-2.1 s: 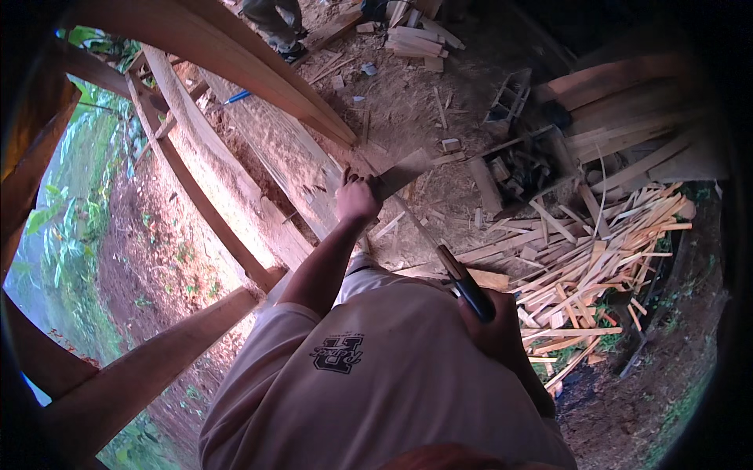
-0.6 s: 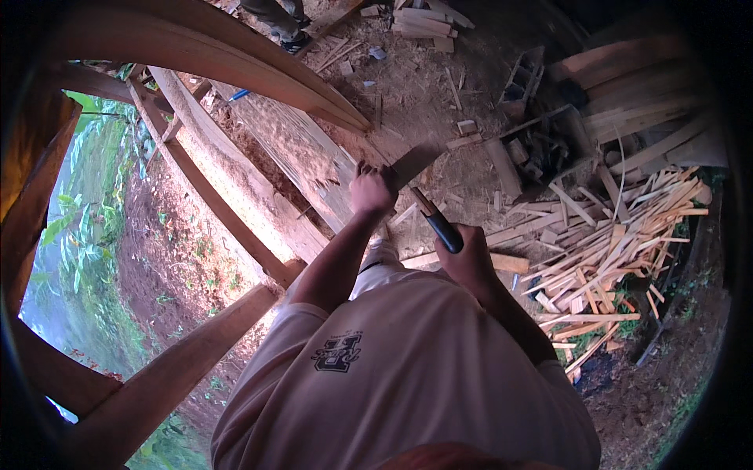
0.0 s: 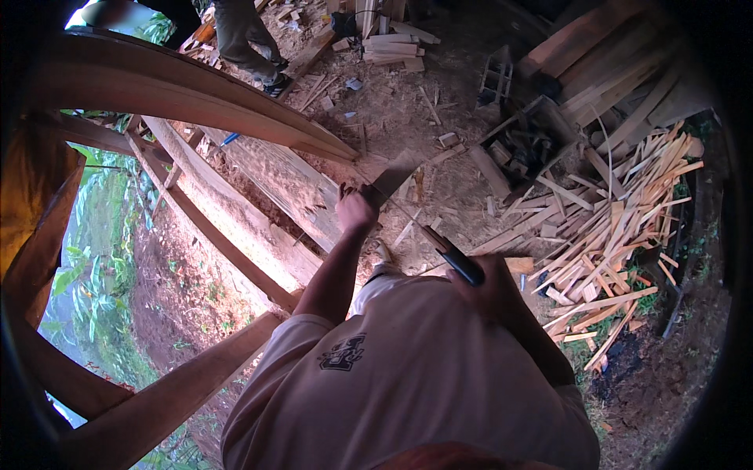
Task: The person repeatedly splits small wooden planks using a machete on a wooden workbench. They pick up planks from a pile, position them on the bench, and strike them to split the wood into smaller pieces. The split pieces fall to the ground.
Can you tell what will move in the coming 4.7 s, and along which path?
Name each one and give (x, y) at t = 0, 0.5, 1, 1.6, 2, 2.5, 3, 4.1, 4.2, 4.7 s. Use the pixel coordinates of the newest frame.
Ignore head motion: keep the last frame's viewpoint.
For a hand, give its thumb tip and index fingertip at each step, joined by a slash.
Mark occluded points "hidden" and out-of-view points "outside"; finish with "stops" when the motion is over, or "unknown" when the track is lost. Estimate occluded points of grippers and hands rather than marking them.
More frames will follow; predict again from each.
hand saw with black grip: (424, 229) (426, 237) (382, 197) (432, 242) (390, 200) (400, 207) (431, 236) (433, 239) (437, 242) (401, 208)
right hand: (451, 275)/(465, 277) (457, 282)/(466, 283) (406, 238)/(415, 238) (462, 299)/(469, 296) (416, 239)/(425, 242) (424, 248)/(433, 250) (463, 283)/(474, 284) (462, 290)/(468, 286) (469, 295)/(475, 293) (434, 246)/(444, 246)

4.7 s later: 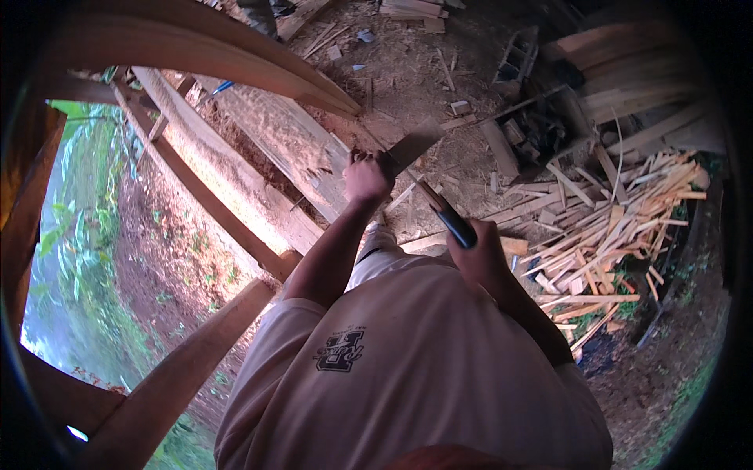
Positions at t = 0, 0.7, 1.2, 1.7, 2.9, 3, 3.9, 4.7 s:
hand saw with black grip: (420, 183) (424, 186) (470, 242) (466, 237) (429, 188) (451, 210) (392, 158) (473, 244)
short wooden plank: (407, 150) (399, 145) (403, 142) (405, 143) (397, 136) (400, 137) (408, 145) (401, 142)
left hand: (385, 165)/(382, 161) (376, 156)/(373, 154) (381, 166)/(376, 162) (384, 166)/(381, 159) (374, 153)/(369, 151) (378, 153)/(371, 147) (387, 161)/(381, 160) (379, 161)/(375, 158)
right hand: (452, 231)/(461, 232) (448, 233)/(458, 237) (500, 304)/(507, 302) (495, 299)/(508, 303) (459, 232)/(469, 233) (483, 260)/(491, 259) (419, 198)/(430, 204) (506, 302)/(514, 301)

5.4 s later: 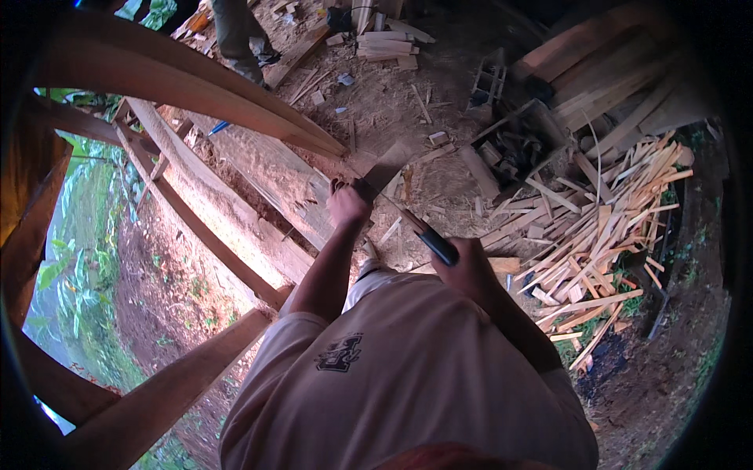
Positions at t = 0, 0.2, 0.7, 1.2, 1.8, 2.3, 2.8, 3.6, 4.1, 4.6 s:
hand saw with black grip: (404, 213) (442, 245) (383, 196) (439, 244) (371, 191) (449, 253) (376, 192) (392, 206) (456, 227) (521, 335)
short wooden plank: (381, 173) (379, 171) (384, 178) (379, 174) (383, 175) (379, 175) (383, 176) (383, 176) (362, 192) (353, 191)
right hand: (433, 254)/(443, 255) (478, 297)/(487, 297) (411, 238)/(421, 241) (473, 295)/(481, 292) (394, 232)/(406, 234) (480, 307)/(491, 307) (401, 232)/(411, 234) (419, 251)/(430, 253) (478, 259)/(480, 260) (516, 344)/(514, 347)

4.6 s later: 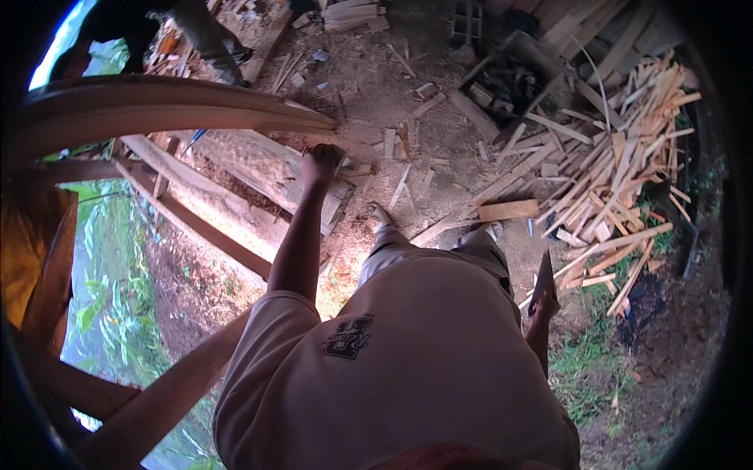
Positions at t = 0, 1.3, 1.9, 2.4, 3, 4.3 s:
hand saw with black grip: (544, 282) (465, 330) (493, 319) (503, 309) (507, 313) (549, 315)
left hand: (335, 147)/(335, 150) (558, 207)/(559, 209) (390, 214)/(377, 211) (533, 135)/(528, 136) (420, 171)/(407, 171) (534, 181)/(518, 175)
right hand: (539, 292)/(538, 296) (465, 336)/(461, 338) (498, 323)/(496, 327) (505, 311)/(497, 320) (512, 318)/(505, 325) (544, 316)/(540, 321)

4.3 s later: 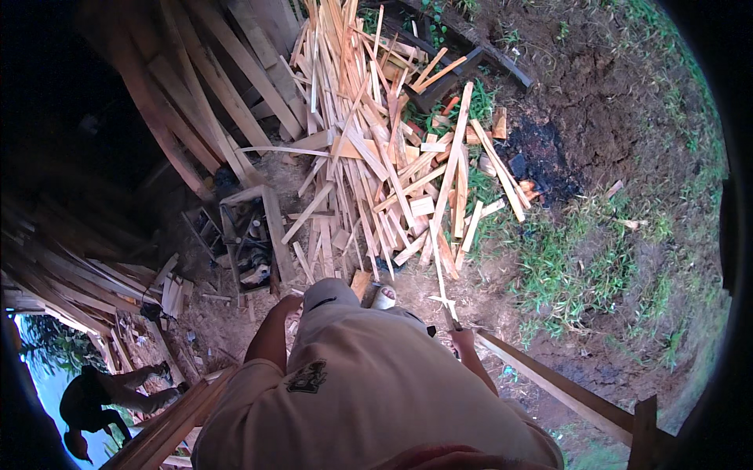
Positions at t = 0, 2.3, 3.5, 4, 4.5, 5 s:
hand saw with black grip: (453, 323) hidden hidden (374, 404) (359, 413) (356, 424)
long orange-brown wooden plank: (461, 192) (461, 192) (463, 190) (428, 224) (369, 275) (369, 324)
left hand: (308, 299)/(304, 303) (341, 299)/(339, 297) (448, 227)/(440, 223) (408, 239)/(408, 244) (339, 289)/(342, 286) (325, 307)/(330, 310)
right hand: (448, 331)/(451, 336) (421, 394)/(426, 400) (379, 410)/(376, 421) (373, 405)/(369, 415) (357, 414)/(352, 419) (347, 431)/(338, 431)

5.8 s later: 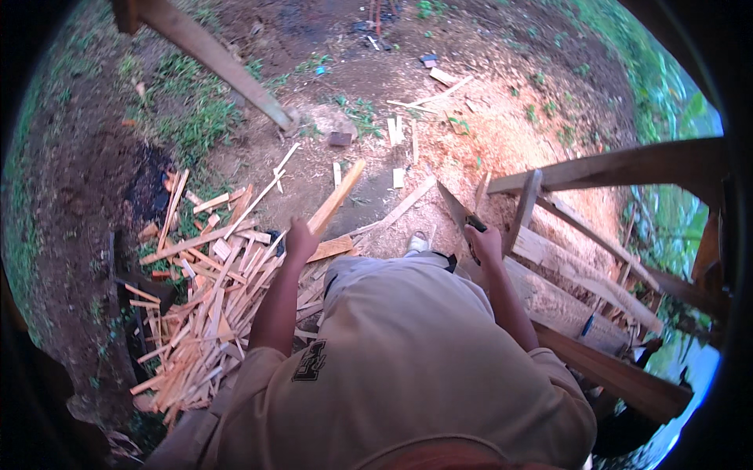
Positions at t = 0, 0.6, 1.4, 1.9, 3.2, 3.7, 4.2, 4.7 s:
hand saw with black grip: (459, 214) (480, 242) (468, 414) (406, 428) (399, 359) (449, 362) (464, 328) (455, 311)
long orange-brown wooden plank: (332, 203) (401, 190) (478, 241) (531, 299) (529, 289) (528, 291) (523, 296) (520, 307)
left hand: (312, 235)/(303, 227) (339, 209)/(341, 200) (413, 170)/(409, 166) (515, 214)/(508, 206) (495, 310)/(509, 311) (489, 310)/(503, 312) (510, 306)/(523, 305) (512, 299)/(529, 304)
right hand: (467, 228)/(469, 237) (487, 267)/(486, 279) (446, 457)/(442, 458) (406, 424)/(396, 430) (369, 347)/(361, 335) (413, 346)/(408, 339) (422, 308)/(414, 303) (421, 287)/(412, 287)

